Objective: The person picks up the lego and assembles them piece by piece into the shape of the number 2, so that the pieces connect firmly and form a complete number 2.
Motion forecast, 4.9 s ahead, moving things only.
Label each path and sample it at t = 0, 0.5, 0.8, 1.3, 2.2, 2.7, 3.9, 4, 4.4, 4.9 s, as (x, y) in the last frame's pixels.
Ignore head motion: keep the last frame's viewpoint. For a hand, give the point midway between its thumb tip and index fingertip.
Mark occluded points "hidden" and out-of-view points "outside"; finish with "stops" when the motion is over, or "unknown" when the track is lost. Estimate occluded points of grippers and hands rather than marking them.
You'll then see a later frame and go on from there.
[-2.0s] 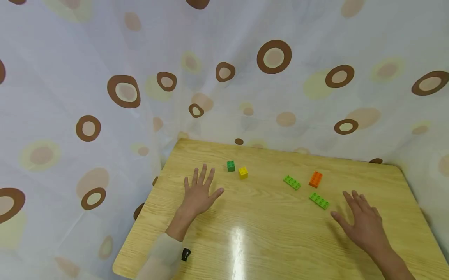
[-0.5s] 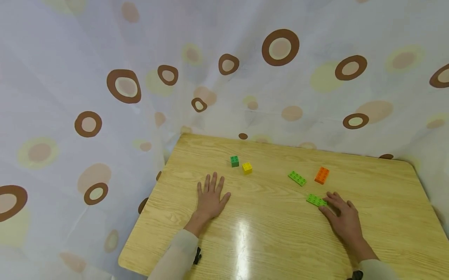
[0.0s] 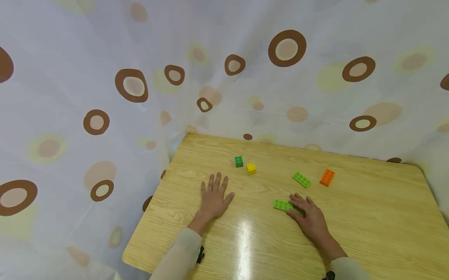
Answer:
dark green square lego brick: (239, 162) (239, 162) (239, 162) (241, 163) (280, 192) (282, 200) stops
left hand: (234, 183) (240, 161) (244, 160) (246, 161) (284, 190) (286, 199) stops

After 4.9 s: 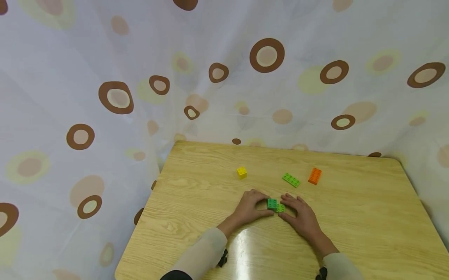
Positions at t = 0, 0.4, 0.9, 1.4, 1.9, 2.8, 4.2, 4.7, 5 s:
orange long lego brick: (315, 176) (315, 176) (315, 176) (315, 176) (316, 180) (314, 181) (281, 202) stops
right hand: (283, 204) (304, 187) (320, 175) (320, 176) (323, 177) (315, 172) (278, 195) stops

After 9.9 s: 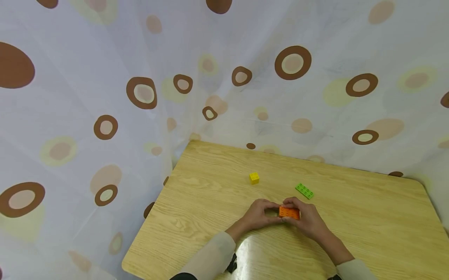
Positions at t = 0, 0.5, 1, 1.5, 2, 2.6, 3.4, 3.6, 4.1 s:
light green flat lego plate: hidden hidden hidden (278, 222) (270, 222) stops
orange long lego brick: (289, 212) (290, 213) (289, 213) (276, 213) (268, 214) stops
yellow square lego brick: (254, 178) (254, 178) (254, 178) (254, 178) (254, 178) (254, 178) (256, 180) (260, 179) (285, 172)
left hand: (286, 210) (286, 210) (285, 211) (275, 212) (267, 212) (266, 215) (267, 214) (267, 213) (267, 210)
right hand: (285, 208) (286, 208) (289, 202) (303, 190) (275, 174) (258, 170) (257, 178) (261, 177) (285, 171)

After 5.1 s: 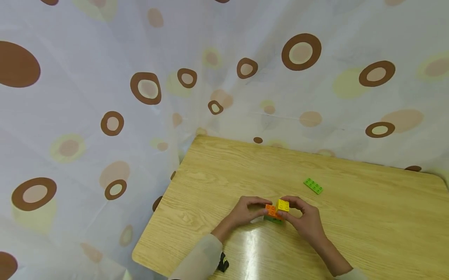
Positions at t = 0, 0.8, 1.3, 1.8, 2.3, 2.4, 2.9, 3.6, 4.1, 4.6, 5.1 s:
light green flat lego plate: (274, 219) (273, 219) (271, 219) (268, 227) (274, 223) (276, 221) (276, 218) (276, 221) stops
yellow square lego brick: (283, 206) (282, 209) (283, 210) (289, 214) (290, 214) (291, 213) (287, 210) stops
right hand: (282, 203) (282, 208) (284, 211) (288, 212) (289, 210) (289, 209) (287, 208) stops

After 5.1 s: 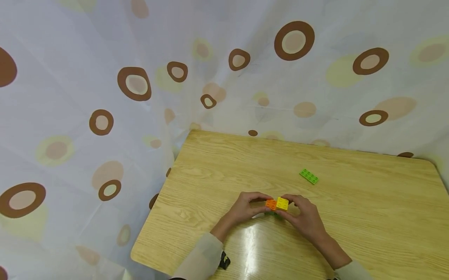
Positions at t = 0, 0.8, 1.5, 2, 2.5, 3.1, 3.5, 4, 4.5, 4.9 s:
light green flat lego plate: (309, 177) (309, 177) (309, 177) (309, 177) (309, 177) (306, 178) (290, 178) (279, 196) (279, 200) (279, 200)
right hand: (282, 203) (283, 203) (284, 203) (304, 177) (311, 168) (308, 171) (295, 175) (284, 193) (283, 198) (282, 199)

